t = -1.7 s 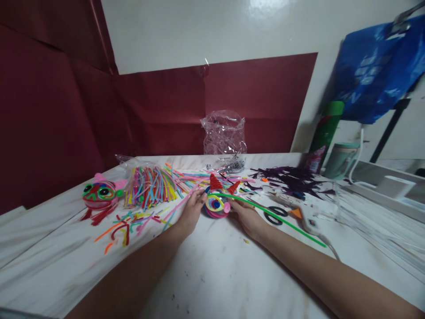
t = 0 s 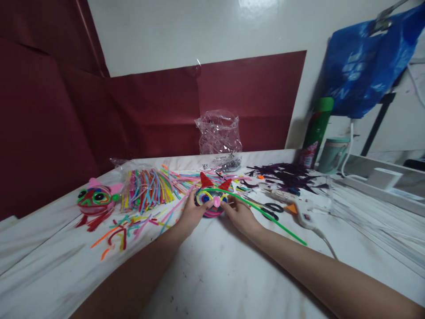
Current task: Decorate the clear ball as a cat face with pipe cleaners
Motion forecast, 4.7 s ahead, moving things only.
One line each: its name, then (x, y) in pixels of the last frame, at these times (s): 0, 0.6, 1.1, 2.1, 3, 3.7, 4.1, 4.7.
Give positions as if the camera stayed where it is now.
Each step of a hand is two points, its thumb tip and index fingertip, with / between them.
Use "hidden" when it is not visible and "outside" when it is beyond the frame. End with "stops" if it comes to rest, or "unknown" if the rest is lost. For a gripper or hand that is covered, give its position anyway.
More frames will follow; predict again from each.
long green pipe cleaner: (256, 206) (245, 203) (219, 197) (266, 214) (263, 210) (260, 206) (265, 214) (261, 208)
left hand: (212, 202)/(201, 187) (217, 206)/(205, 189) (219, 209)/(206, 189) (216, 207)/(205, 189) (215, 208)/(206, 188) (215, 204)/(207, 188) (215, 204)/(203, 187) (212, 199)/(205, 188)
right hand: (221, 202)/(224, 203) (227, 199)/(221, 194) (226, 202)/(219, 201) (227, 208)/(221, 213) (224, 209)/(221, 215) (226, 208)/(224, 214) (226, 208)/(223, 209) (227, 206)/(224, 212)

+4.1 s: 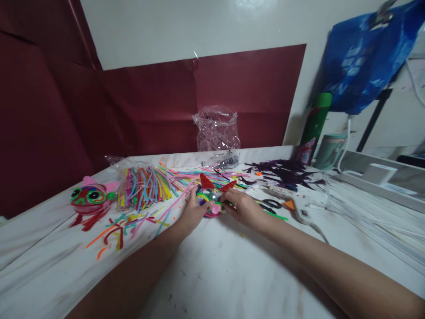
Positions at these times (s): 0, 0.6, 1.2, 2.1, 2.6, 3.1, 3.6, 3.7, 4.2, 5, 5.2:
long green pipe cleaner: (263, 210) (259, 205) (261, 206) (250, 191) (252, 189) (248, 189) (251, 193) (251, 193) (252, 193) (249, 189) (249, 189)
left hand: (213, 201)/(201, 184) (210, 196)/(203, 186) (210, 198)/(199, 183) (215, 205)/(204, 185) (215, 204)/(203, 185) (215, 204)/(202, 185) (205, 195)/(202, 185) (208, 197)/(202, 185) (214, 202)/(202, 185) (213, 202)/(203, 185) (210, 201)/(203, 185)

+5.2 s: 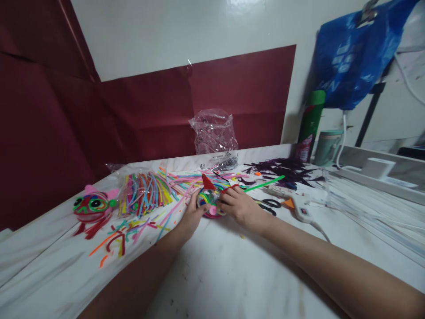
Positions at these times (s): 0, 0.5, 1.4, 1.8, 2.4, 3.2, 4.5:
long green pipe cleaner: (247, 190) (249, 192) (250, 195) (248, 193) (248, 190) (251, 190) (223, 194)
right hand: (220, 209)/(219, 210) (225, 203)/(219, 207) (226, 204)/(218, 207) (223, 206)/(219, 211) (224, 203)/(221, 208) (224, 200)/(220, 201) (222, 198)/(228, 199)

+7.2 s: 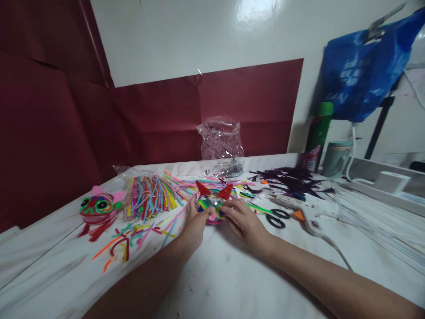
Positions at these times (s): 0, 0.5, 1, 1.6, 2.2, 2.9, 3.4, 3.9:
long green pipe cleaner: (251, 206) (254, 207) (255, 207) (254, 207) (254, 205) (254, 196) (254, 190) (248, 190)
right hand: (228, 216)/(218, 212) (229, 214)/(221, 213) (230, 214)/(222, 212) (230, 215)/(228, 217) (230, 215)/(225, 212) (231, 217)/(228, 222) (233, 210)/(233, 211) (229, 212)/(231, 211)

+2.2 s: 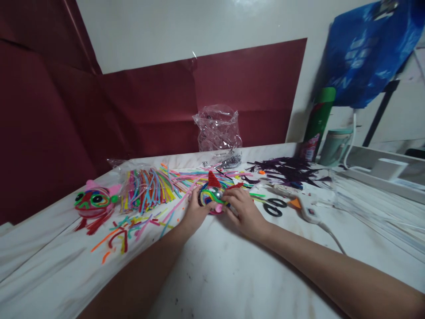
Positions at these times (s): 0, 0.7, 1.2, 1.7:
long green pipe cleaner: (251, 195) (251, 186) (251, 180) (245, 180)
right hand: (226, 205)/(222, 203) (228, 208)/(225, 212) (230, 200)/(230, 201) (226, 202)/(228, 202)

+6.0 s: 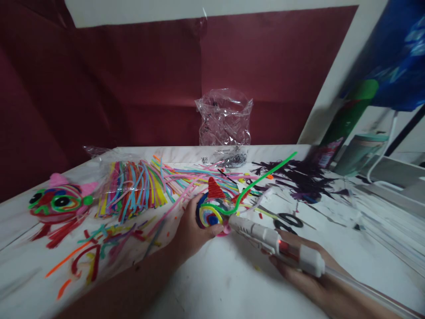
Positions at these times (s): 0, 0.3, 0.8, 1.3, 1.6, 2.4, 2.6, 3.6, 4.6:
white hot glue gun: (282, 246) (283, 248) (283, 247) (282, 247) (283, 247) (284, 246) (284, 247) (313, 234) (283, 240)
right hand: (272, 257)/(276, 264) (272, 253)/(281, 265) (273, 252)/(283, 264) (272, 251)/(283, 264) (273, 253)/(287, 267) (271, 252)/(283, 263) (274, 253)/(285, 267) (301, 244)/(284, 238) (278, 254)/(272, 254)

